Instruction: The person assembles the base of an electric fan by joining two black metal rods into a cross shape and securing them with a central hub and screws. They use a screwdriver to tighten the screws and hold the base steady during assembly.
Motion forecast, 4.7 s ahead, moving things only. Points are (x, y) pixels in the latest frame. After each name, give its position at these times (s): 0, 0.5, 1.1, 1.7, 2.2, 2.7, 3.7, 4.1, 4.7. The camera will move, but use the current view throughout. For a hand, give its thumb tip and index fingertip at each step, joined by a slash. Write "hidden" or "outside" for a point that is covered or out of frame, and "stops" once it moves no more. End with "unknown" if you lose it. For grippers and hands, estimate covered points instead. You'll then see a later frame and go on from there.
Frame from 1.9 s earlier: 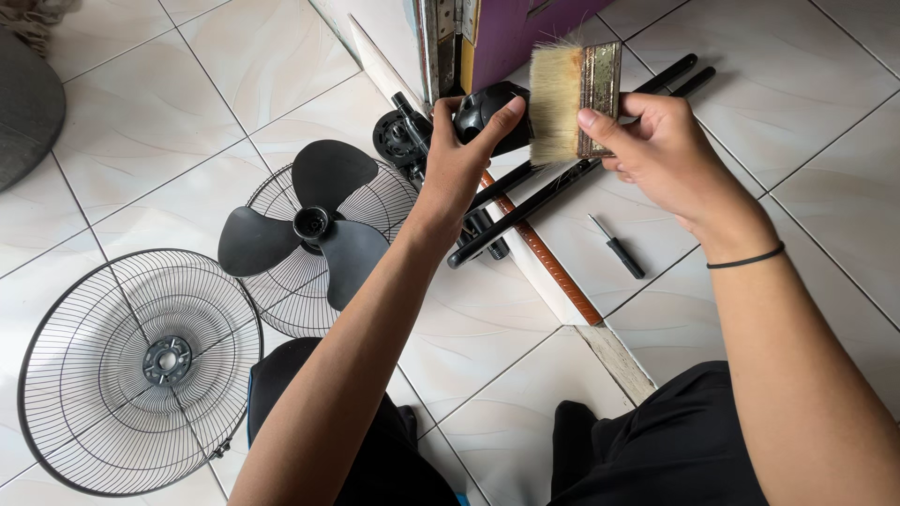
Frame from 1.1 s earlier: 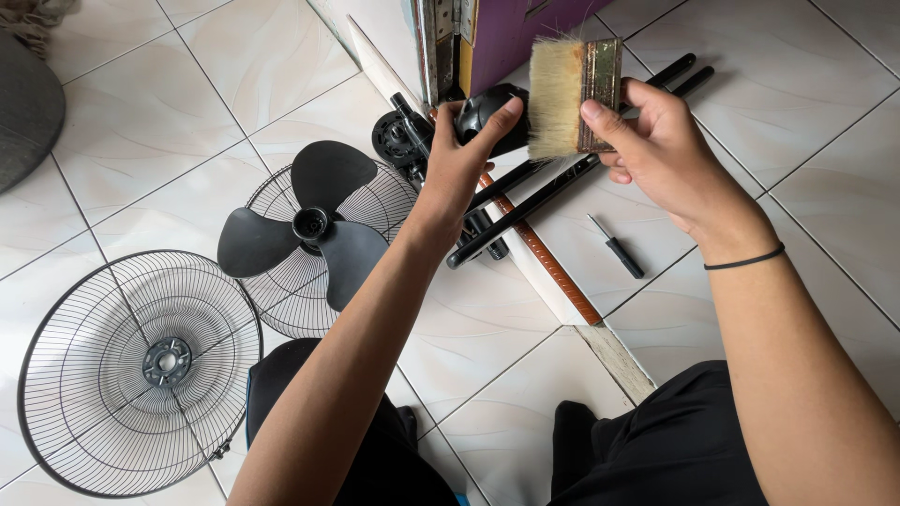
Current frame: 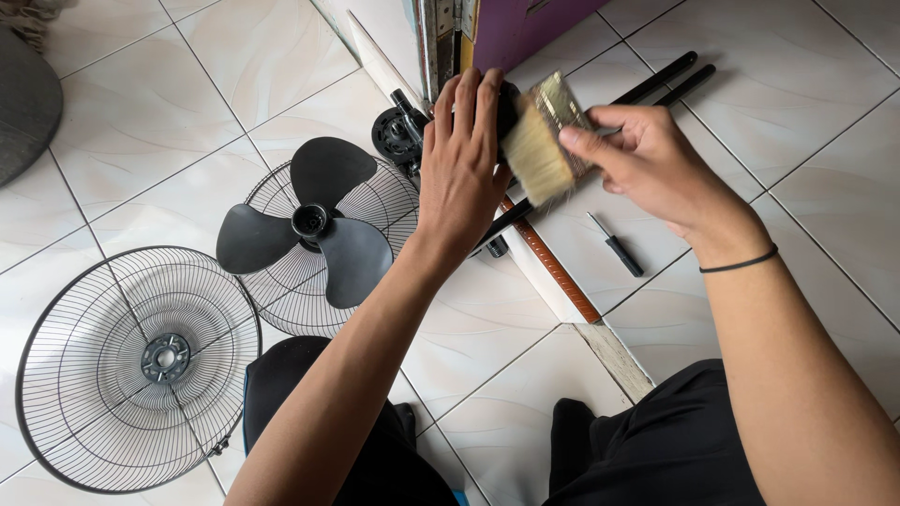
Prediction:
wide paint brush: (546, 138) (561, 113) (609, 57) (599, 65) (614, 58) (598, 69) (597, 91) (605, 87) (634, 83)
black domed base hub: (503, 112) (513, 122) (540, 129) (528, 126) (522, 116) (518, 115) (519, 113) (519, 121) (505, 120)
left hand: (502, 164)/(489, 66) (518, 167)/(502, 67) (571, 178)/(517, 67) (543, 173)/(518, 71) (538, 161)/(512, 63) (539, 162)/(509, 65) (533, 157)/(507, 70) (540, 157)/(506, 66) (531, 130)/(478, 95)
right hand: (564, 141)/(554, 148) (577, 116)/(574, 133) (599, 81)/(614, 87) (594, 85)/(609, 97) (603, 87)/(619, 95) (607, 84)/(600, 91) (606, 71)/(615, 80) (624, 74)/(622, 90) (631, 86)/(645, 100)

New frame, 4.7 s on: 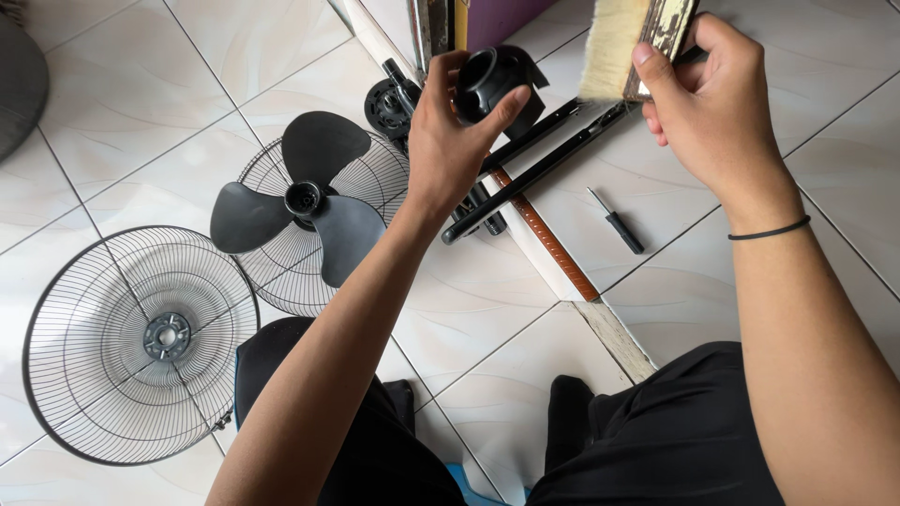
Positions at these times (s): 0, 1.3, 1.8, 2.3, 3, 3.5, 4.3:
wide paint brush: (636, 45) (630, 112) (651, 134) (704, 224) (736, 314) stops
black domed base hub: (499, 89) (499, 48) (491, 46) stops
black-handled screwdriver: (617, 222) (617, 222) (617, 222) (617, 222) (617, 222) (617, 222) (607, 198)
left hand: (526, 99)/(471, 62) (513, 75)/(485, 19) (502, 74)/(485, 17) (488, 99)/(475, 42) (467, 136)/(450, 74) (501, 148)/(487, 113) (518, 142)/(510, 131)
right hand: (633, 49)/(650, 64) (633, 108)/(654, 125) (654, 131)/(670, 145) (709, 231)/(726, 237) (743, 253)/(763, 260) (713, 229)/(730, 224) (604, 199)/(606, 171)

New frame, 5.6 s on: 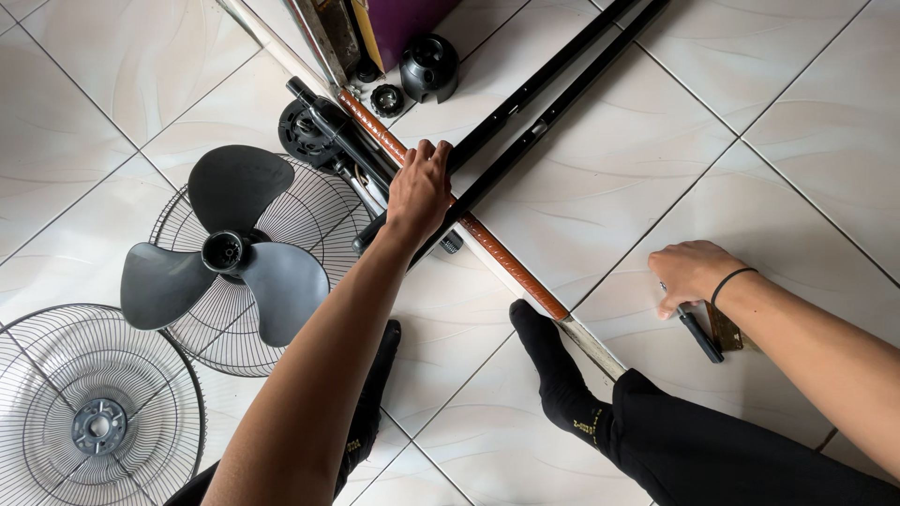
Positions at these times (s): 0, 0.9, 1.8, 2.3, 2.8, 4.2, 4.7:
black metal rod: (509, 108) (513, 106) (510, 107) (510, 107) (517, 99) (591, 136) (572, 142)
black metal rod: (536, 131) (536, 131) (537, 137) (535, 142) (535, 142) (535, 142) (531, 153)
left hand: (439, 168)/(443, 143) (458, 179)/(447, 140) (471, 198)/(484, 163) (458, 181)/(434, 138) (447, 174)/(437, 151) (490, 207)/(496, 159) (470, 209)/(480, 175)
right hand: (672, 317)/(686, 295) (674, 317)/(686, 292) (674, 317)/(677, 288) (670, 315)/(685, 293) (584, 185)/(572, 124) (576, 150)/(604, 104) (565, 174)/(581, 126)

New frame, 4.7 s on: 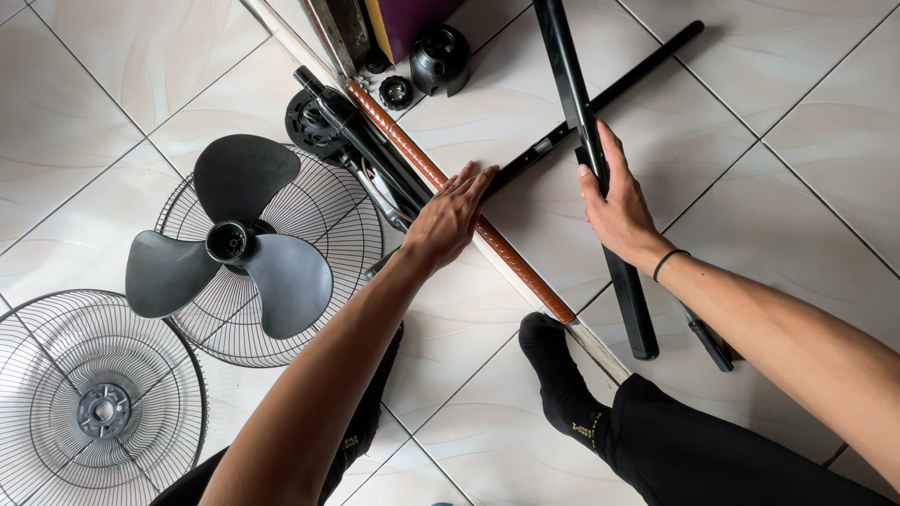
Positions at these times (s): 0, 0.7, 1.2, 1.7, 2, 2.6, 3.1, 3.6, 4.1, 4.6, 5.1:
black domed base hub: (439, 59) (439, 59) (439, 59) (439, 59) (439, 59) (439, 59) (439, 59) (448, 47) (458, 55) (511, 108) (508, 120)
black metal rod: (586, 135) (569, 148) (559, 155) (549, 167) (550, 161) (512, 156) (494, 164) stops
black metal rod: (543, 146) (551, 160) (552, 169) (549, 171) (545, 164) (509, 154) (510, 134) stops
left hand: (478, 202)/(490, 167) (496, 207)/(509, 168) (498, 214)/(509, 174) (495, 209)/(508, 172) (486, 193)/(504, 161) (452, 157)/(469, 142) (449, 127)/(428, 83) (469, 87)/(417, 17) (478, 94)/(431, 24) (519, 156)/(492, 66) (511, 167)/(492, 84)
right hand: (577, 169)/(597, 118) (570, 194)/(582, 143) (560, 197)/(575, 147) (552, 207)/(571, 153) (547, 200)/(563, 131) (503, 220)/(534, 140) (552, 173)/(551, 129) (552, 169)/(545, 152) (547, 165)/(545, 142) (515, 136)/(526, 69) (521, 141)/(522, 78)

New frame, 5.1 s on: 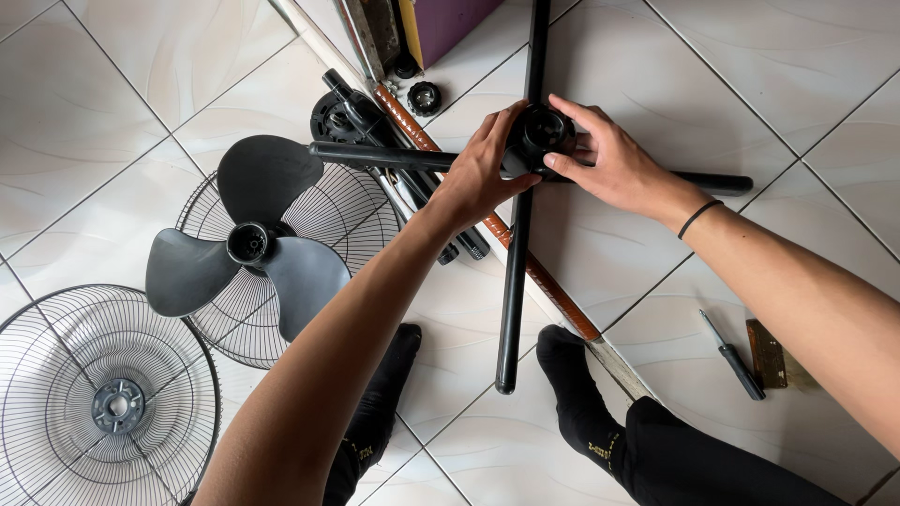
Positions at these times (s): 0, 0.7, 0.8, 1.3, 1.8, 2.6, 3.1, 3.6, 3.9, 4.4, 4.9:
black domed base hub: (539, 141) (536, 149) (536, 150) (531, 160) (534, 161) (527, 160) stops
left hand: (537, 185)/(522, 102) (535, 193)/(522, 112) (535, 194)/(522, 113) (529, 203)/(526, 123) (529, 194)/(528, 123) (417, 100)/(405, 86) (424, 96)/(415, 85) stops
right hand: (549, 161)/(553, 97) (544, 171)/(547, 107) (545, 173)/(548, 110) (546, 177)/(551, 121) (545, 190)/(541, 128) stops

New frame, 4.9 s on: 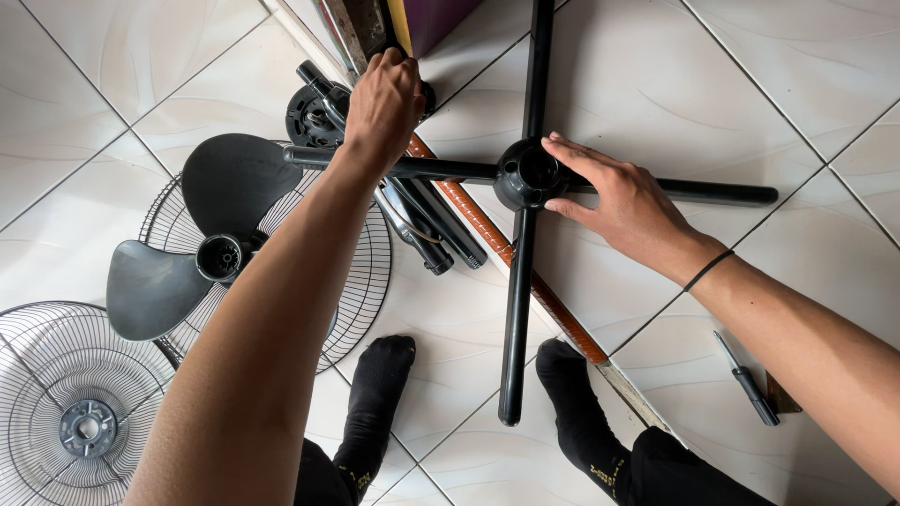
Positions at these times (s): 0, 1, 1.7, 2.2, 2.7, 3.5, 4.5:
black-handled screwdriver: (747, 379) (747, 379) (747, 379) (747, 379) (747, 379) (741, 378) (573, 202)
left hand: (416, 99)/(407, 78) (414, 86)/(407, 69) (408, 83)/(403, 69) (412, 85)/(411, 56) (417, 66)/(410, 55) (507, 130)/(512, 137) (495, 120)/(509, 128)
right hand: (551, 206)/(546, 139) (551, 206)/(546, 138) (551, 207)/(547, 139) (550, 206)/(546, 137) (546, 209)/(545, 133) (721, 354)/(735, 329) (564, 178)/(567, 149)

